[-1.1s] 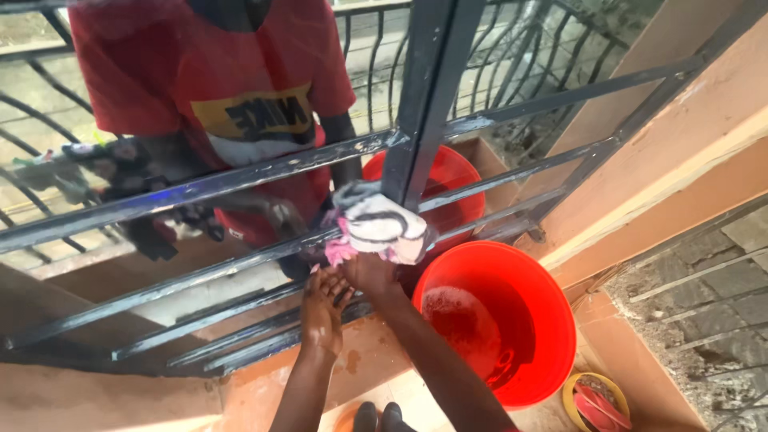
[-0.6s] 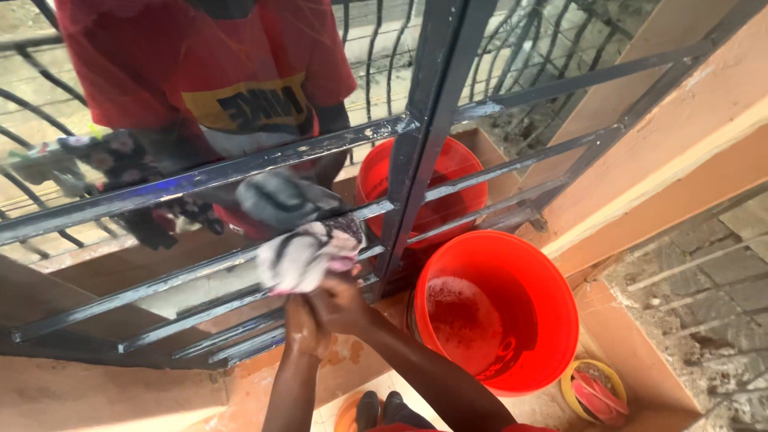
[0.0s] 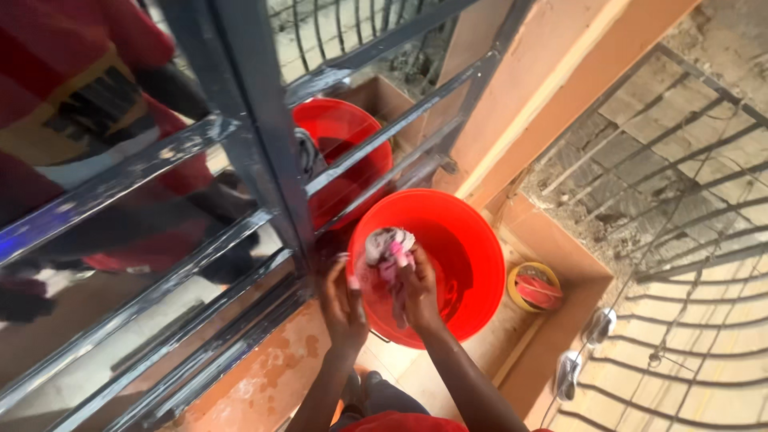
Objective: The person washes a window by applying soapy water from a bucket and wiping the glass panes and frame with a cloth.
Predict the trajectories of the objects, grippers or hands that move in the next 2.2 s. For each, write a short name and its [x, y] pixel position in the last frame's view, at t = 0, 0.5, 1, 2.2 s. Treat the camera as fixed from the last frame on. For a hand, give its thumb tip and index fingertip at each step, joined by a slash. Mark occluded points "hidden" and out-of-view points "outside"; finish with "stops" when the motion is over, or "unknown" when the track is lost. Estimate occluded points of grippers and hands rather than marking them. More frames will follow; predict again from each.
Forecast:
pink and white patterned cloth: [390, 254] [402, 276] [406, 282] hidden
left hand: [346, 278]/[335, 260] [400, 274]/[402, 265] [404, 281]/[407, 275] [400, 314]/[402, 292]
right hand: [405, 258]/[395, 242] [407, 296]/[402, 284] [407, 318]/[400, 298] [387, 345]/[383, 322]

